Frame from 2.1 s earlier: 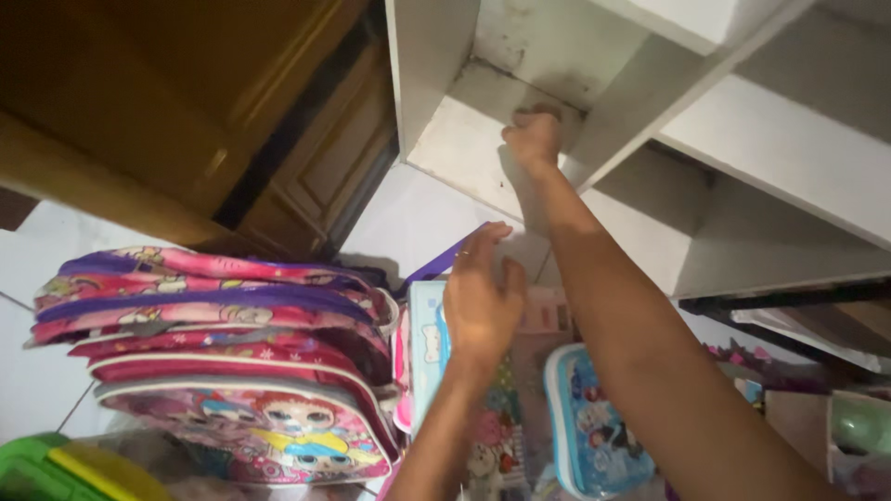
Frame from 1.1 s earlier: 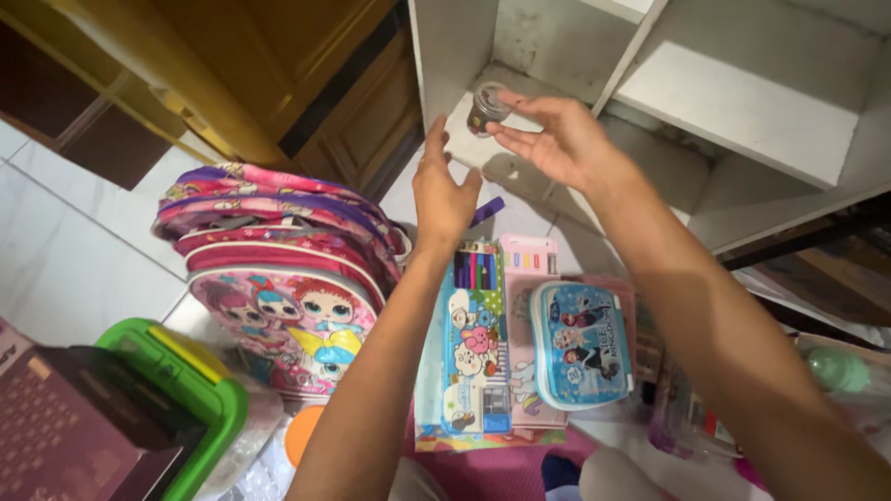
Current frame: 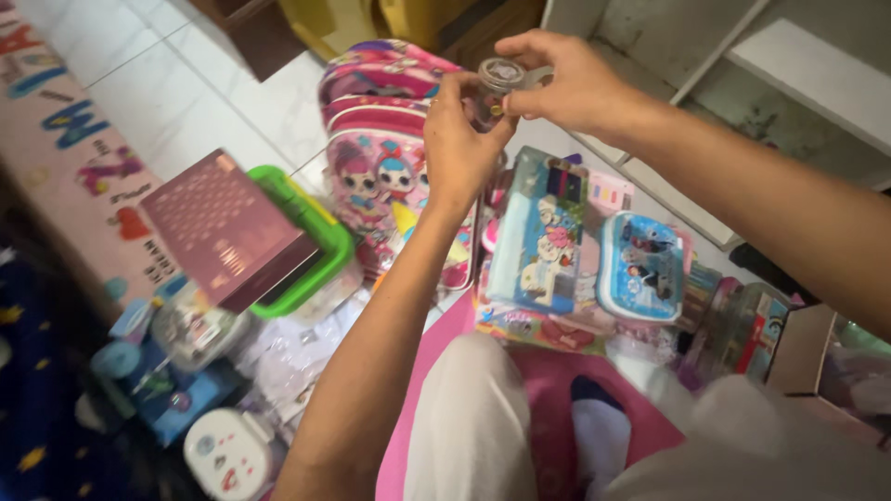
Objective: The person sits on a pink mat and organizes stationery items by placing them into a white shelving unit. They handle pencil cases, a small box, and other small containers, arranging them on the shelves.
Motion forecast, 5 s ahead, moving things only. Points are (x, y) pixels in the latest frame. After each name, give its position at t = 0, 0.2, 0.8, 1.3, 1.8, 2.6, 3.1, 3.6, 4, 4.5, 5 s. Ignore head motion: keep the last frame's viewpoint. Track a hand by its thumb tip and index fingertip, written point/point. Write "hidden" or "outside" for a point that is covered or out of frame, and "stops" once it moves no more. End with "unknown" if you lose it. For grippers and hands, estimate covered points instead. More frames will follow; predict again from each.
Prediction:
small clear round jar: (497, 88) (436, 124) (235, 351) (258, 441) (276, 453) (277, 459) (279, 466) (281, 474) hidden hidden hidden
left hand: (513, 113)/(479, 82) (466, 142)/(425, 108) (326, 290)/(274, 266) (291, 421)/(263, 397) (303, 445)/(283, 422) (316, 450)/(255, 443) (294, 432)/(298, 440) (309, 371)/(298, 342) (414, 279)/(410, 245) (580, 219)/(593, 178) (623, 224)/(638, 188)
right hand: (509, 106)/(499, 48) (455, 137)/(440, 78) (318, 277)/(303, 229) (304, 386)/(300, 369) (308, 436)/(293, 414) (313, 440)/(310, 403) (313, 399)/(310, 381) (327, 289)/(327, 274) (431, 159)/(429, 142) (619, 163)/(617, 146) (732, 224)/(730, 206)

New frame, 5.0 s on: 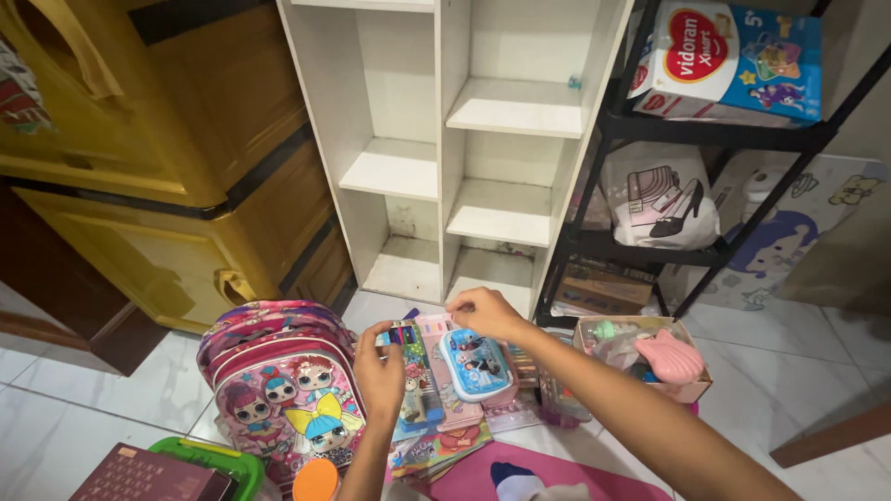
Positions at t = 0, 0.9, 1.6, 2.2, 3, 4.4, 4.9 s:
open pink cardboard box of trinkets: (639, 358) (639, 358) (639, 358) (639, 358) (639, 358) (592, 355) (551, 331)
wrapped red artificial rose with ribbon: (616, 385) (616, 385) (616, 385) (616, 385) (616, 385) (616, 385) (565, 335)
left hand: (393, 346)/(389, 324) (449, 378)/(440, 359) (464, 378)/(456, 354) (583, 375)/(566, 354) (532, 356)/(533, 350) (557, 374)/(551, 378) (530, 366)/(524, 362)
right hand: (454, 316)/(450, 308) (511, 347)/(503, 343) (508, 348)/(505, 340) (627, 321)/(620, 311) (583, 307)/(580, 306) (605, 391)/(599, 382) (582, 347)/(574, 334)

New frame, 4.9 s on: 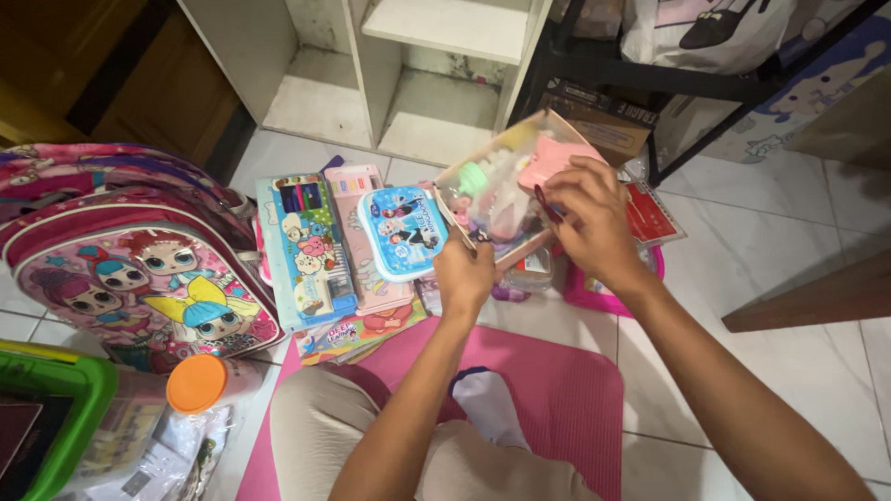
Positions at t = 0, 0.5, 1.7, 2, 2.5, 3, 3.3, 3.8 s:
open pink cardboard box of trinkets: (515, 192) (493, 168) (460, 162) (488, 164) (535, 203) (559, 215) (558, 216) (558, 209)
wrapped red artificial rose with ribbon: (536, 202) (464, 204) (546, 198) (563, 196) (616, 229) (641, 265) (639, 262) (641, 251)
left hand: (483, 242)/(475, 235) (467, 232)/(455, 226) (455, 231)/(397, 216) (430, 224)/(395, 220) (516, 247)/(488, 243) (542, 264)/(486, 228) (519, 226)/(521, 184) (501, 249)/(529, 189)
right hand: (558, 219)/(549, 201) (483, 203)/(486, 200) (505, 194)/(509, 171) (536, 178)/(525, 172) (583, 213)/(570, 197) (604, 258)/(596, 233) (612, 240)/(596, 217) (612, 262)/(608, 228)

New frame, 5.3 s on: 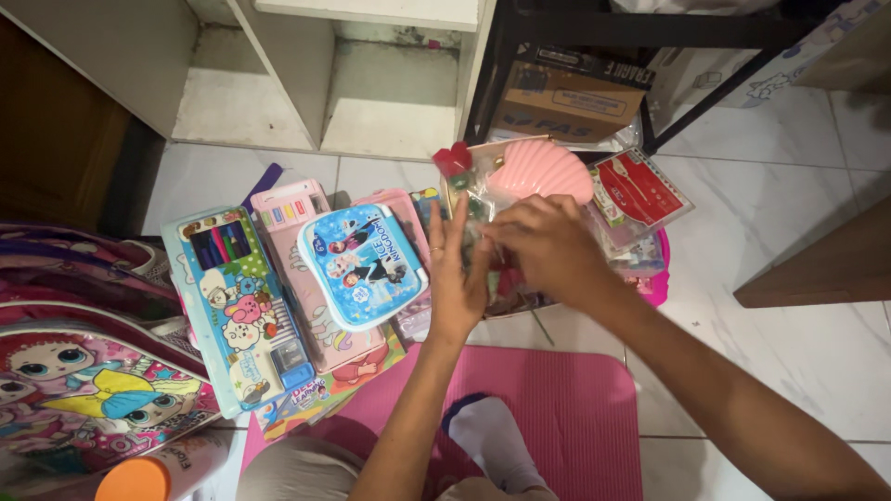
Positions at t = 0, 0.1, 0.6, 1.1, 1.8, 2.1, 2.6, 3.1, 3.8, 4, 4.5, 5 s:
open pink cardboard box of trinkets: (515, 223) (519, 228) (523, 230) (516, 230) (518, 229) (509, 227) (504, 228) (470, 179) (372, 133) (358, 130) (360, 129) (377, 109)
pink shell-shaped toy case: (542, 173) (542, 173) (538, 175) (586, 222) (565, 229) (360, 37) stops
wrapped red artificial rose with ribbon: (473, 206) (482, 235) stops
left hand: (486, 240)/(463, 196) (492, 242)/(466, 196) (496, 248)/(466, 199) (495, 250)/(464, 200) (499, 250)/(463, 198) (497, 247)/(438, 195) (465, 235)/(424, 212) (415, 210)/(409, 202) (338, 154)/(364, 152) (331, 144)/(352, 143) (348, 138)/(362, 140) (356, 118)/(370, 129)
right hand: (505, 275)/(485, 232) (529, 251)/(498, 209) (560, 202)/(556, 154) (593, 247)/(604, 232) (586, 270)/(597, 223) (588, 287)/(582, 255) (589, 273)/(574, 255) (575, 166)/(553, 162) (479, 135)/(469, 127) (456, 166)/(447, 151) (422, 150)/(419, 146) (431, 134)/(419, 139)

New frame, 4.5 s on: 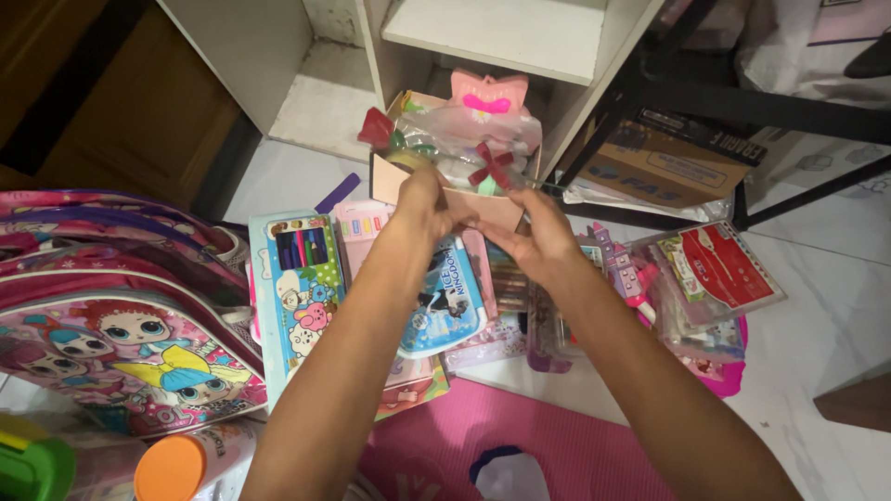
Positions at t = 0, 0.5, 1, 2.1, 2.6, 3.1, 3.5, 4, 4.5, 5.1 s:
open pink cardboard box of trinkets: (455, 164) (472, 146) (470, 145) (484, 111) (483, 97) (485, 94) (487, 92) (481, 93) (469, 87) (483, 88)
wrapped red artificial rose with ribbon: (448, 154) (448, 154) (448, 154) (448, 154) (448, 154) (467, 83) (461, 73) hidden hidden hidden
left hand: (440, 170)/(452, 173) (448, 149)/(459, 161) (453, 165)/(460, 167) (436, 118)/(443, 114) (472, 107)/(475, 104) (474, 113)/(473, 111) (451, 105)/(459, 104) (460, 109)/(443, 90) (460, 105)/(455, 91) (474, 112)/(467, 94)
right hand: (516, 195)/(512, 189) (521, 177)/(506, 179) (515, 185)/(510, 179) (504, 140)/(498, 139) (501, 121)/(499, 123) (489, 137)/(499, 119) (488, 122)/(498, 123) (499, 40)/(506, 40) (491, 102)/(490, 69) (475, 131)/(465, 103)

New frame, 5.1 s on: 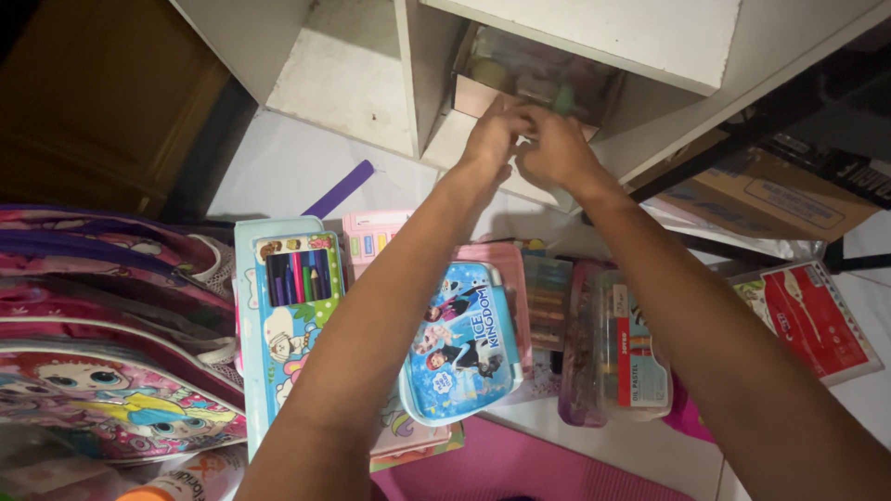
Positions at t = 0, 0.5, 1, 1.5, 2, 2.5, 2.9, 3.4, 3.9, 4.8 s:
open pink cardboard box of trinkets: (533, 86) (542, 91) (538, 97) (527, 121) stops
long blue cartoon pencil case with colored pens: (299, 313) (299, 313) (299, 313) (299, 313) (299, 313) (299, 313) (323, 393) (333, 359) (467, 193) (672, 93)
left hand: (527, 125)/(515, 97) (492, 125)/(470, 105) (472, 125)/(494, 143) (397, 238)/(416, 207) (278, 363)/(281, 316) (262, 407)/(249, 362) (295, 447)/(260, 397) (318, 397)/(285, 342) (412, 243)/(382, 168) (601, 212)/(570, 178)
right hand: (524, 147)/(515, 109) (524, 157)/(526, 120) (531, 177)/(534, 133) (537, 271)/(529, 241) (504, 372)/(497, 335) (424, 424)/(422, 387) (364, 469)/(355, 431) (359, 475)/(377, 396) (512, 376)/(538, 267) (671, 195)/(703, 145)

